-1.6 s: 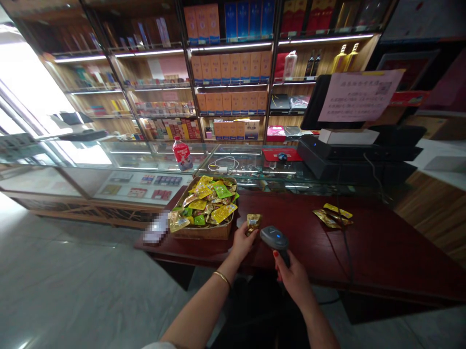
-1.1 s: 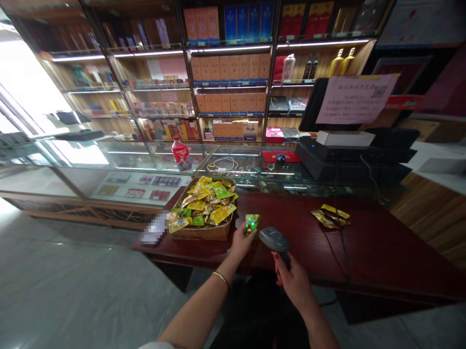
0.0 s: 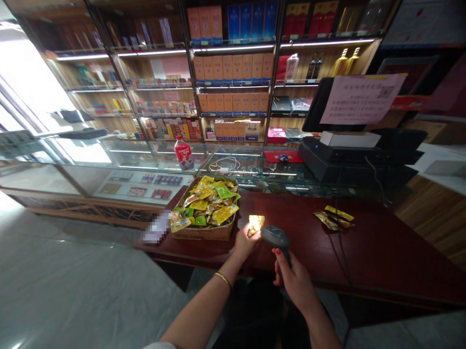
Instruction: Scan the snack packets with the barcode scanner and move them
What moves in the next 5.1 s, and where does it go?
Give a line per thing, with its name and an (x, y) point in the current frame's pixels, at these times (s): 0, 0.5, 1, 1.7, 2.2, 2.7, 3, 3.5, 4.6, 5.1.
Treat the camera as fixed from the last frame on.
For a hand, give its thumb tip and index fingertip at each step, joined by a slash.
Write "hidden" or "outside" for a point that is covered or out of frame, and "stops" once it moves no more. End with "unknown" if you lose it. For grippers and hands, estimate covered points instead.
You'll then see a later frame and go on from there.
handheld barcode scanner: (278, 240) (283, 247) (283, 250) (289, 255) (287, 262) (285, 263) (286, 263) (289, 261) (281, 257) (283, 261)
gold foil snack packet: (256, 224) (257, 223) (256, 224) (258, 226) (261, 233) (260, 234) (260, 235) (256, 230) stops
right hand: (278, 251)/(276, 265) (282, 263)/(282, 276) (282, 265)/(281, 276) (283, 271)/(286, 269) (286, 278)/(286, 270) (284, 278)/(283, 282) (284, 277)/(284, 280) (287, 270)/(284, 279) (277, 272)/(279, 267) (278, 277)/(279, 276)

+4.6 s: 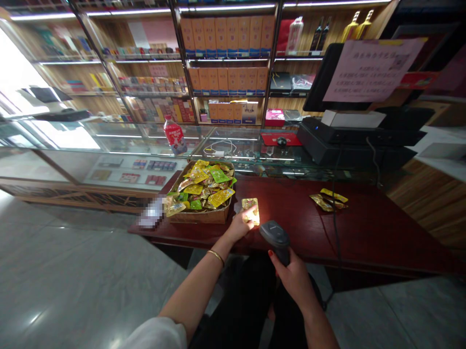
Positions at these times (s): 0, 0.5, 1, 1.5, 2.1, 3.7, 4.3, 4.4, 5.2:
handheld barcode scanner: (276, 238) (277, 241) (275, 239) (275, 239) (278, 240) (302, 252) (277, 261) (279, 261) (287, 254)
gold foil snack packet: (250, 211) (252, 210) (252, 210) (251, 212) (250, 211) (318, 205) stops
yellow snack packet: (220, 198) (220, 198) (220, 198) (220, 198) (220, 198) (220, 198) (223, 196) (223, 195) (245, 213)
left hand: (255, 224)/(256, 206) (254, 224)/(258, 206) (255, 224)/(258, 206) (256, 222)/(257, 207) (254, 222)/(254, 203) (259, 194)/(260, 187) (221, 200)/(218, 188) (219, 198)/(221, 188) (250, 218)/(245, 207)
right hand: (271, 251)/(273, 247) (272, 256)/(273, 254) (272, 254)/(273, 251) (272, 253)/(273, 248) (272, 252)/(274, 249) (294, 265)/(295, 262) (272, 279)/(274, 267) (274, 279)/(277, 269) (282, 269)/(283, 267)

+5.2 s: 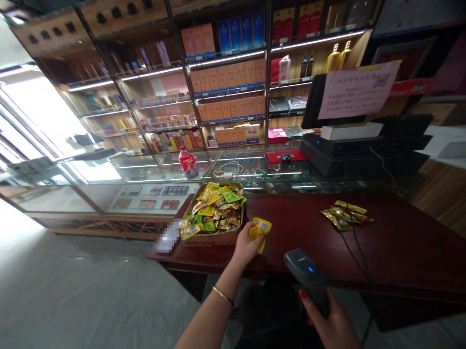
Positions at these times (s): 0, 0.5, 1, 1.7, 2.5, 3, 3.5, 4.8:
handheld barcode scanner: (308, 274) (304, 267) (296, 263) (291, 259) hidden hidden (296, 277) (303, 265)
yellow snack packet: (259, 232) (263, 239) (264, 239) (263, 238) (340, 217) (338, 221) stops
yellow snack packet: (206, 210) (206, 210) (206, 210) (206, 210) (206, 210) (211, 211) (199, 212) (267, 246)
left hand: (265, 236)/(258, 225) (268, 245)/(263, 237) (269, 245)/(264, 237) (269, 244)/(265, 235) (343, 216)/(336, 212) (214, 214)/(212, 205) (205, 213)/(210, 207) (265, 253)/(267, 235)
right hand: (304, 293)/(306, 291) (300, 284)/(299, 291) (293, 277)/(291, 284) (287, 273)/(287, 280) unknown

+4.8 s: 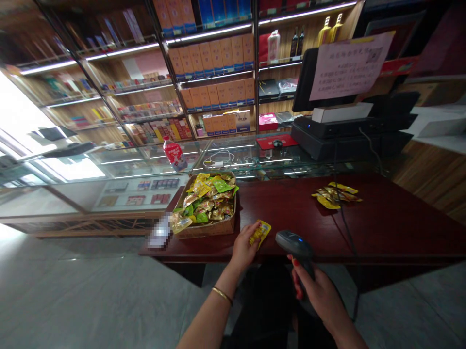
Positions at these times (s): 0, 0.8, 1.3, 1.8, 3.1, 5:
handheld barcode scanner: (296, 248) (313, 249) hidden hidden (292, 257) (298, 257)
yellow snack packet: (260, 233) (289, 218) (327, 196) stops
gold foil snack packet: hidden hidden hidden (205, 205) (256, 227) hidden
left hand: (258, 240)/(260, 223) (288, 226)/(284, 212) (338, 205)/(330, 195) (213, 203)/(210, 197) (250, 237)/(252, 220) (225, 204)/(221, 197)
right hand: (294, 261)/(289, 263) (312, 262)/(302, 265) unknown

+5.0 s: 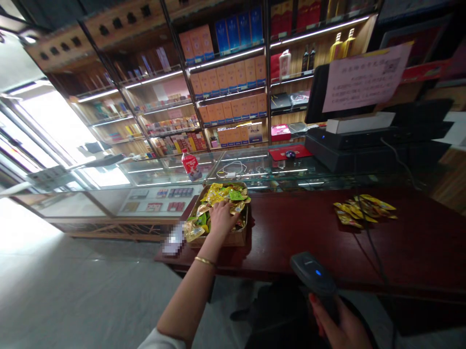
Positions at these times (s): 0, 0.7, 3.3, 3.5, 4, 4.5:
handheld barcode scanner: (315, 277) (310, 280) (322, 284) (305, 286) (310, 284) (307, 277)
gold foil snack packet: (234, 208) (270, 248) (347, 204) stops
gold foil snack packet: hidden hidden hidden hidden (234, 225) (267, 241)
left hand: (237, 213)/(233, 207) (257, 251)/(270, 244) (240, 212)/(235, 215) (241, 218)/(231, 218) (242, 226)/(237, 219) (266, 248)/(259, 228)
right hand: (313, 298)/(312, 304) (309, 301)/(311, 307) (316, 303)/(316, 311) (304, 307)/(303, 310) (307, 305)/(309, 311) (305, 296)/(306, 310)

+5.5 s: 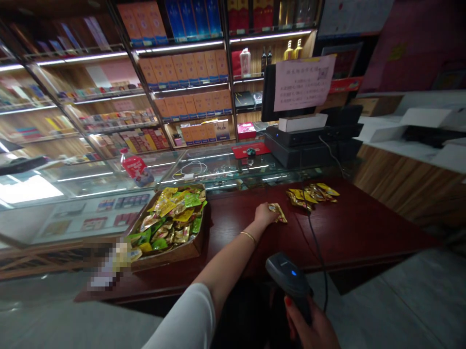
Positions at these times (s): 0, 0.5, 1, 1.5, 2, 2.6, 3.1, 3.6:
handheld barcode scanner: (290, 279) (279, 285) (269, 290) (257, 296) (261, 292) (255, 293) (251, 297) (249, 294)
gold foil snack packet: (277, 212) (293, 199) stops
gold foil snack packet: hidden hidden hidden (175, 229) (221, 247) (213, 256) (216, 259) (217, 261)
left hand: (278, 216)/(273, 209) (290, 205)/(285, 192) (177, 240)/(187, 230) (179, 233)/(186, 224) (217, 237)/(220, 235) (206, 241)/(218, 238) (209, 240)/(219, 243) (212, 243)/(221, 245)

